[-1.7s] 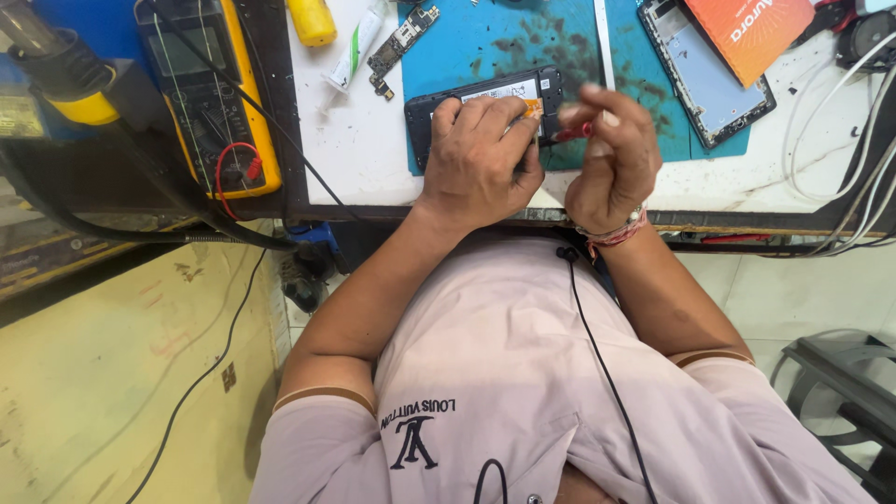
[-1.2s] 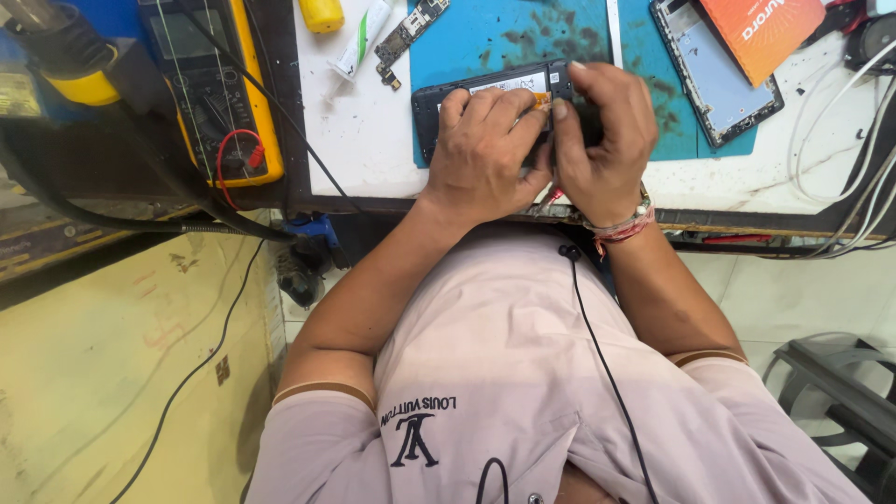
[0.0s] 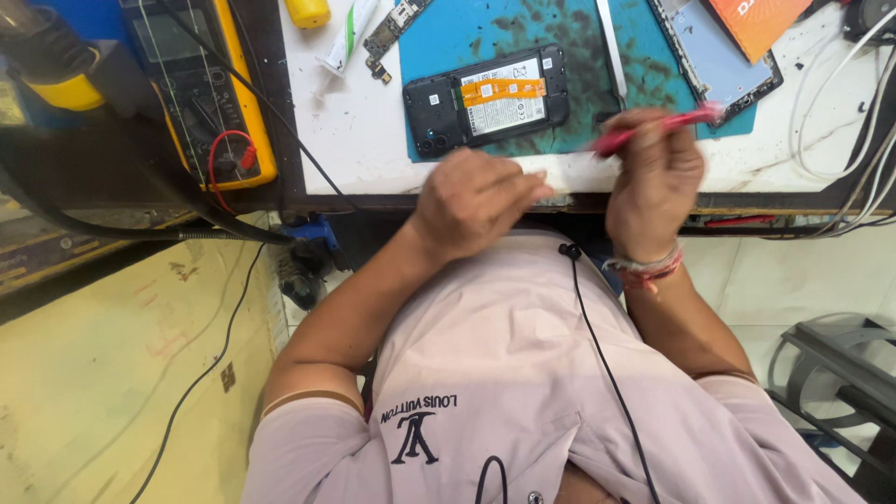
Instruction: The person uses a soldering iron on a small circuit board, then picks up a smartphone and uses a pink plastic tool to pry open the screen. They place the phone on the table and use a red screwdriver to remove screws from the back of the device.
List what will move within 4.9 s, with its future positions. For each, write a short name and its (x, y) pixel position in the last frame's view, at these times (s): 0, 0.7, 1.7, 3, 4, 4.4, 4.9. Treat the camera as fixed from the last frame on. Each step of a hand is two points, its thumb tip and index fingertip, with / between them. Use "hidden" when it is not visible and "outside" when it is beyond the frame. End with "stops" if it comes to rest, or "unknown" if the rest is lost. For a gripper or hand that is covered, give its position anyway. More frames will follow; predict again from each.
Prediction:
opened black smartphone: (486, 102) (489, 102) (532, 108) (539, 105) (547, 103) stops
red screwdriver: (651, 129) (684, 87) (612, 13) hidden hidden hidden hidden
left hand: (541, 185)/(536, 173) (464, 155)/(409, 72) (500, 164)/(458, 72) (510, 161)/(476, 66) (491, 98)/(502, 33) (514, 75)/(522, 40) (513, 70)/(499, 51)
right hand: (642, 128)/(623, 124) (663, 87)/(749, 53) outside (501, 88)/(509, 80) (506, 88)/(493, 51) (511, 98)/(508, 54) (489, 87)/(502, 66)

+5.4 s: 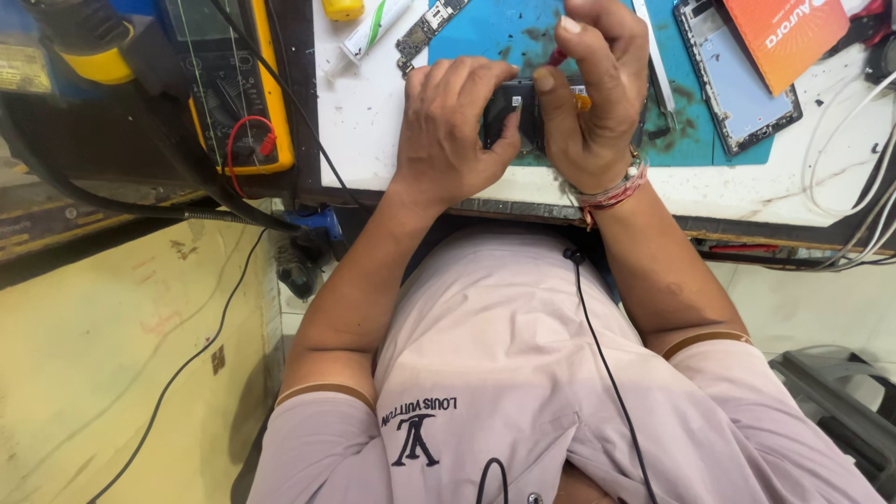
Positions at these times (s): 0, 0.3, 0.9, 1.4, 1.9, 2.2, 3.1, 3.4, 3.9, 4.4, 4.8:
red screwdriver: (560, 53) (578, 50) (548, 60) (533, 63) hidden hidden hidden hidden (540, 67) (589, 41) (530, 59)
left hand: (513, 117)/(509, 73) (521, 120)/(513, 66) (498, 85)/(492, 76) (499, 77)/(505, 51) (506, 112)/(526, 31) (524, 89)/(518, 65) (532, 109)/(546, 71) (533, 114)/(517, 48) (524, 117)/(509, 47) (478, 67)/(484, 52) (454, 55)/(463, 34)
right hand: (561, 58)/(563, 28) (581, 51)/(618, 2) (550, 64)/(579, 29) (502, 96)/(527, 66) (527, 82)/(525, 58) (504, 109)/(522, 64) (510, 108)/(533, 72) (531, 85)/(539, 64) (552, 62)/(553, 28) (592, 53)/(639, 3) (534, 71)/(561, 25)

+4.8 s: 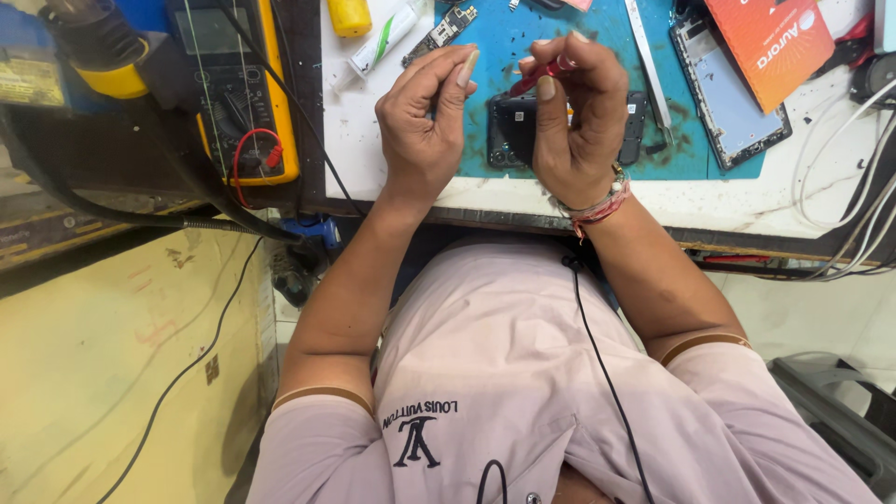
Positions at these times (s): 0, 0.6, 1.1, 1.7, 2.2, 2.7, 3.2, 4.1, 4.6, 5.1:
red screwdriver: (539, 74) hidden hidden hidden hidden hidden hidden (597, 80) (598, 127) (587, 138)
left hand: (464, 67)/(473, 47) (473, 72)/(477, 51) (480, 64)/(486, 42) (506, 114)/(521, 69) (506, 110)/(507, 84) (510, 84)/(493, 77) (510, 124)/(529, 58) (497, 103)/(492, 93) (519, 178)/(505, 73) (518, 162)/(506, 63)
right hand: (542, 86)/(571, 43) (510, 95)/(505, 82) (500, 88)/(501, 66) (507, 83)/(507, 64) (479, 139)/(486, 87) (480, 120)/(496, 70) (492, 106)/(510, 75) (614, 83)/(655, 43) (618, 132)/(655, 101) (598, 148)/(632, 122)

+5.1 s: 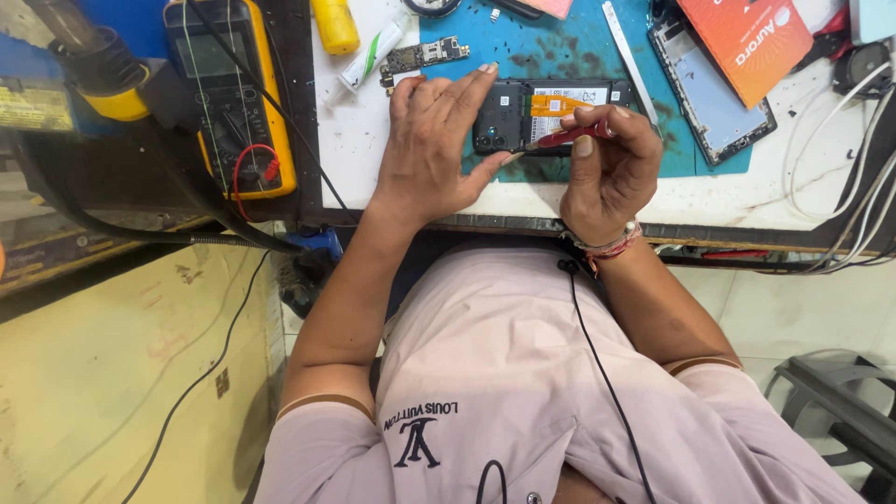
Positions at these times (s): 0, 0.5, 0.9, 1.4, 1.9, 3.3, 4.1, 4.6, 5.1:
red screwdriver: (571, 134) (533, 154) (534, 148) hidden hidden (554, 138) (526, 141) (511, 148) (496, 156)
left hand: (508, 162)/(488, 67) (510, 159)/(493, 69) (515, 165)/(495, 82) (515, 171)/(499, 85) (515, 168)/(505, 79) (521, 166)/(514, 112) (467, 108)/(465, 95) (466, 109)/(464, 96) (479, 81)/(494, 39)
right hand: (583, 143)/(613, 116) (520, 168)/(541, 161) (518, 163)/(531, 158) (525, 167)/(531, 158) (530, 167)/(528, 159) (561, 136)/(588, 101) (535, 150)/(555, 123) (492, 182)/(486, 177) (477, 169)/(487, 164)

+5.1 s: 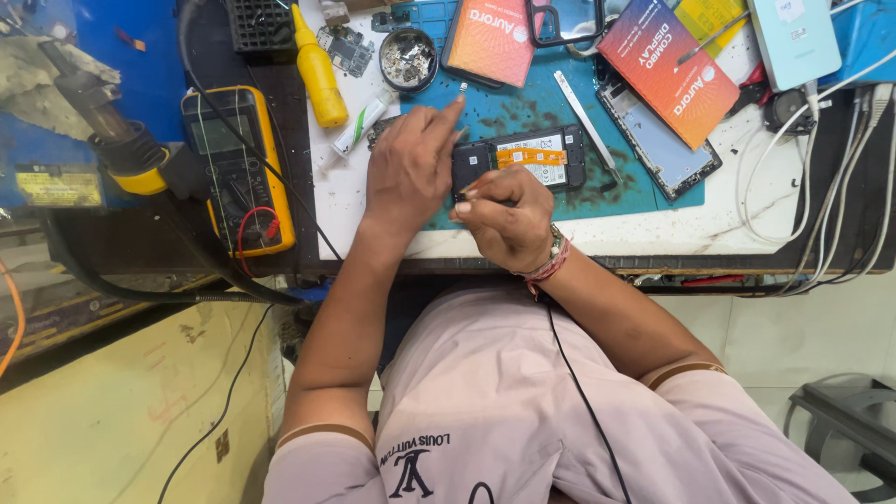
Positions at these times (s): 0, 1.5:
red screwdriver: (469, 200) (457, 179)
left hand: (452, 139)/(460, 105) (445, 178)/(440, 141)
right hand: (454, 213)/(461, 208) (470, 197)/(459, 189)

